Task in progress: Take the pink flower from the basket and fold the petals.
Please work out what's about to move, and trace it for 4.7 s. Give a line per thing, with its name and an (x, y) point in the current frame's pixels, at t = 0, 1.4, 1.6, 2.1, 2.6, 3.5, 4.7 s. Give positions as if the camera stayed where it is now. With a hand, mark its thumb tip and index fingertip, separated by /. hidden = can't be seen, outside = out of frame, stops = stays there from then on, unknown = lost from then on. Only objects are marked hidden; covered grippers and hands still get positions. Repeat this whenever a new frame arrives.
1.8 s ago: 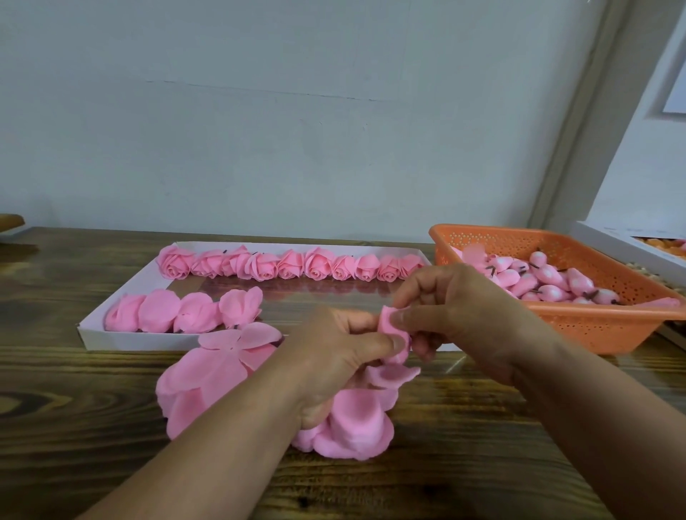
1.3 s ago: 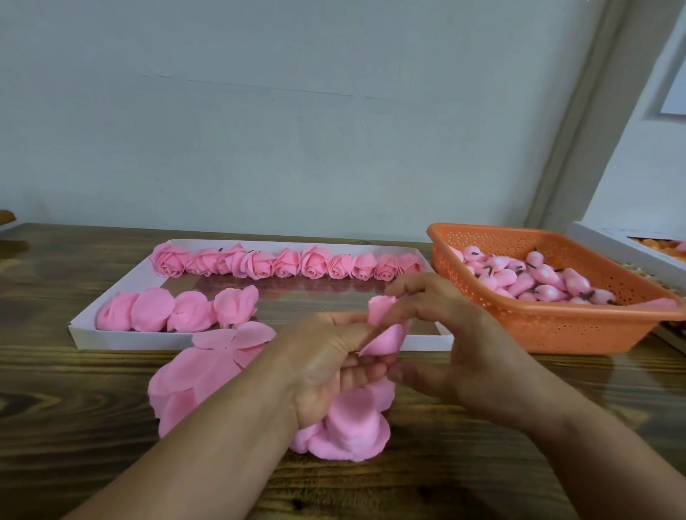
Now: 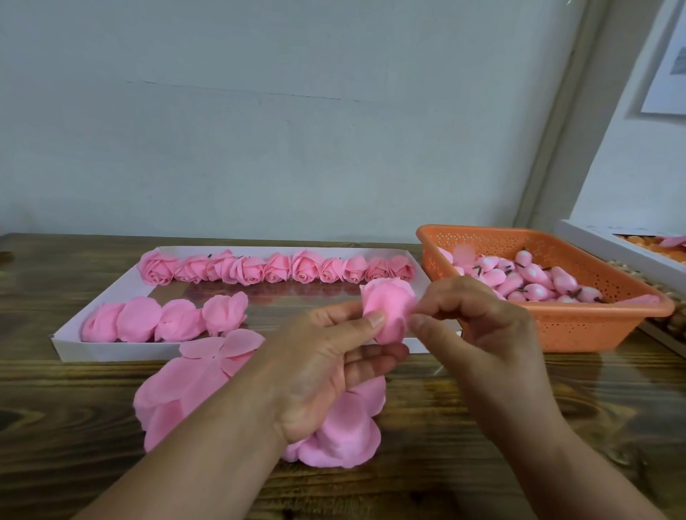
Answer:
pink foam rose bud: (388, 310) (385, 318) (386, 318) (380, 317) (369, 311) (412, 308) (410, 311)
pink five-petal foam sheet: (343, 420) (343, 420) (343, 420) (343, 420) (343, 420) (329, 390) (329, 380)
left hand: (384, 321)/(401, 314) (390, 330)/(403, 316) (389, 327)/(401, 315) (400, 324)/(405, 320) (376, 318)/(388, 306) (321, 343)/(332, 348) (335, 335)/(326, 339)
right hand: (409, 322)/(408, 327) (392, 328)/(387, 314) (390, 322)/(395, 317) (361, 340)/(373, 319) (369, 289)/(375, 302) (416, 290)/(419, 301) (413, 291)/(419, 301)

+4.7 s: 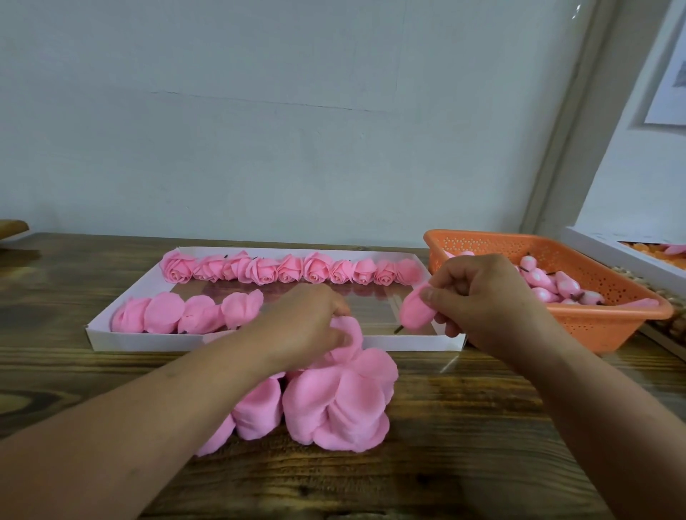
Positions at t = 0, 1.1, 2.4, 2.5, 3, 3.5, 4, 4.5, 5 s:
pink foam rose bud: (417, 308) (394, 295) (373, 334) (371, 334) (370, 338) (378, 347) (383, 349) (375, 348) (383, 352)
pink five-petal foam sheet: (341, 372) (352, 335) (358, 347) (359, 349) (362, 355) (371, 362) (375, 366) (369, 365) (382, 372)
left hand: (346, 330)/(337, 334) (337, 268)/(340, 298) (349, 318)/(358, 333) (350, 318)/(362, 336) (365, 323)/(373, 347) (370, 325)/(379, 346) (382, 322)/(382, 338) (346, 330)/(373, 349) (369, 323)/(405, 342)
right hand: (420, 289)/(426, 299) (402, 275)/(408, 284) (380, 314)/(391, 333) (380, 313)/(394, 336) (375, 314)/(385, 330) (377, 337)/(381, 338) (370, 341)/(385, 344) (374, 342)/(378, 347) (373, 341)/(374, 343)

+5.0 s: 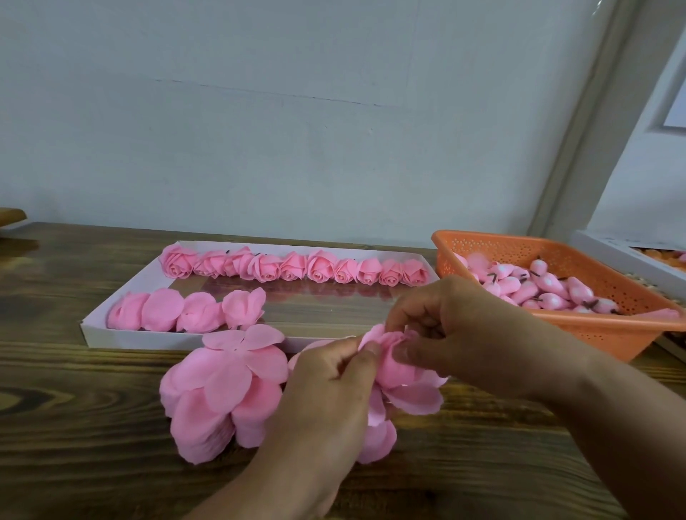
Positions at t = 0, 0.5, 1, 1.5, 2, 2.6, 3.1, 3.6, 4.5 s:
pink foam rose bud: (393, 361) (398, 362) (404, 371) (397, 370) (403, 334) (373, 362) (368, 363) (394, 352) (417, 354)
pink five-petal foam sheet: (392, 383) (391, 384) (397, 399) (391, 395) (383, 354) (374, 380) (368, 385) (387, 367) (420, 387)
left hand: (379, 329)/(417, 351) (372, 337)/(403, 365) (398, 360)/(417, 362) (397, 369)/(412, 360) (376, 349)/(384, 348) (357, 335)/(387, 348) (339, 296)/(428, 343) (357, 314)/(397, 337) (392, 368)/(383, 360)
right hand: (383, 349)/(384, 351) (392, 346)/(394, 344) (392, 362)/(383, 340) (384, 347)/(398, 348) (412, 323)/(426, 330) (367, 344)/(378, 352) (360, 352)/(359, 348) (385, 338)/(394, 343) (416, 346)/(425, 344)

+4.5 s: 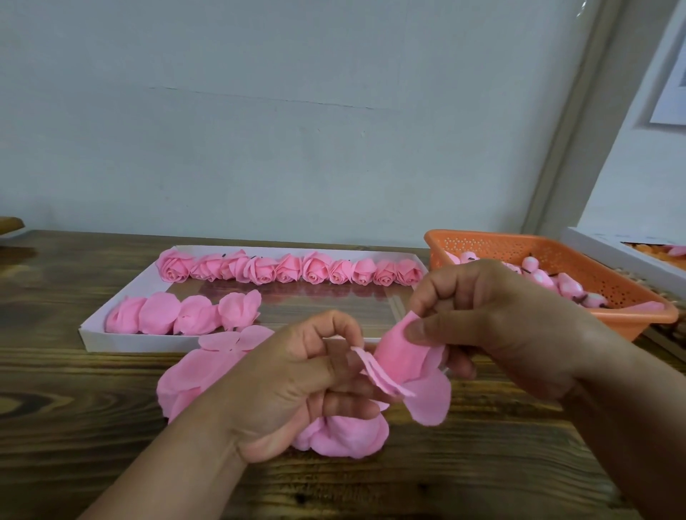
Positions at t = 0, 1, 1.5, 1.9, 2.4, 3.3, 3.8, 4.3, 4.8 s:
pink foam rose bud: (402, 350) (369, 358) (363, 334) (356, 330) (357, 337) (370, 346) (368, 336) (365, 325) (375, 340)
pink five-petal foam sheet: (405, 382) (372, 377) (364, 344) (357, 338) (357, 345) (371, 354) (372, 352) (377, 355) (387, 368)
left hand: (378, 363)/(369, 356) (359, 336)/(356, 346) (356, 340)/(379, 338) (353, 335)/(376, 337) (359, 345)/(376, 350) (376, 364)/(397, 353) (361, 346)/(383, 353) (356, 360)/(383, 343) (367, 355)/(389, 361)
right hand: (402, 342)/(410, 340) (359, 345)/(362, 342) (351, 314)/(360, 322) (371, 334)/(386, 311) (365, 366)/(358, 370) (367, 344)/(386, 353) (390, 372)/(399, 344) (387, 401)/(401, 373) (385, 388)/(390, 342)

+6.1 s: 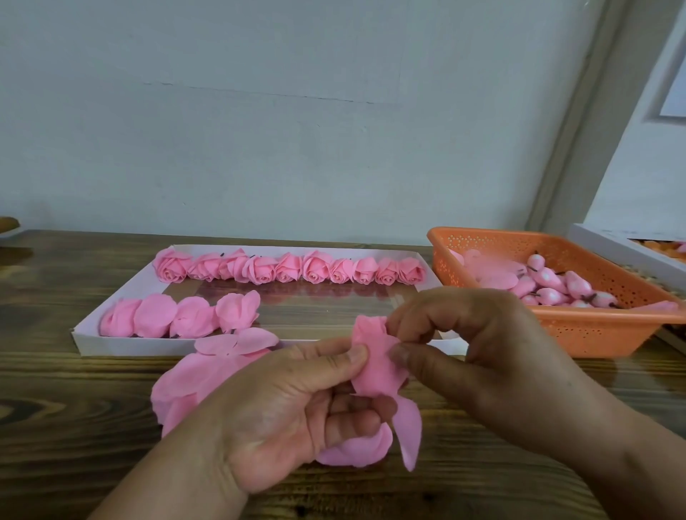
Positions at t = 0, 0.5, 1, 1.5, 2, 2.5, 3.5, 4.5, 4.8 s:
pink foam rose bud: (377, 357) (390, 385) (389, 374) (391, 369) (394, 387) (376, 341) (370, 328) (374, 337) (375, 336)
pink five-petal foam sheet: (384, 375) (396, 407) (392, 395) (393, 386) (392, 406) (385, 374) (371, 351) (377, 344) (376, 343)
left hand: (370, 364)/(401, 369) (386, 379)/(409, 381) (380, 365)/(393, 366) (384, 373)/(409, 381) (395, 387)/(407, 388) (366, 354)/(362, 366) (380, 356)/(395, 358) (385, 361)/(410, 351) (383, 357)/(408, 347)
right hand: (389, 352)/(404, 371) (393, 381)/(342, 318) (373, 356)/(377, 353) (375, 356)/(380, 351) (382, 372)/(379, 371) (390, 407)/(395, 347) (369, 386)/(373, 356) (380, 340)/(396, 349) (380, 335)/(391, 344)

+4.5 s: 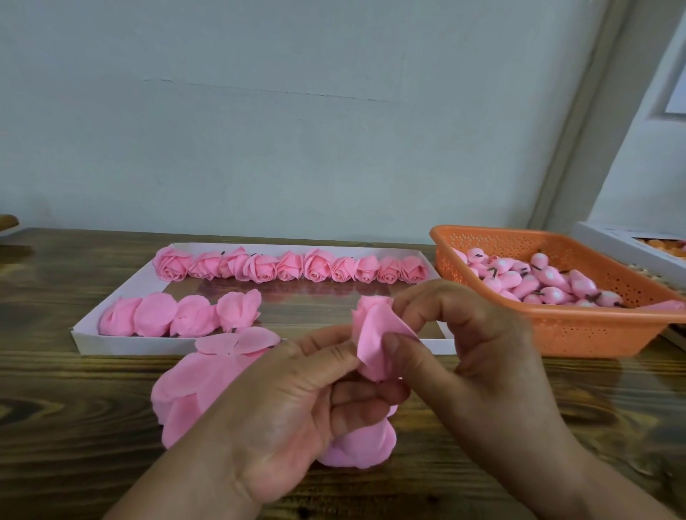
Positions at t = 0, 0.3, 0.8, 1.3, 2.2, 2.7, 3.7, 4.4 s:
pink foam rose bud: (378, 337) (380, 336) (382, 337) (370, 335) (385, 362) (372, 356) (364, 345) (361, 341)
pink five-petal foam sheet: (382, 344) (381, 343) (382, 345) (371, 344) (384, 372) (372, 361) (363, 352) (360, 348)
left hand: (391, 361)/(415, 351) (388, 357)/(414, 347) (372, 321)/(409, 338) (376, 322)/(401, 335) (394, 354)/(413, 357) (403, 386)/(404, 364) (383, 393)/(401, 369) (390, 399)/(395, 373)
right hand: (385, 339)/(401, 348) (385, 335)/(395, 344) (382, 335)/(396, 350) (378, 330)/(385, 345) (380, 366)/(346, 337) (364, 341)/(356, 333) (385, 353)/(383, 337) (370, 340)/(389, 362)

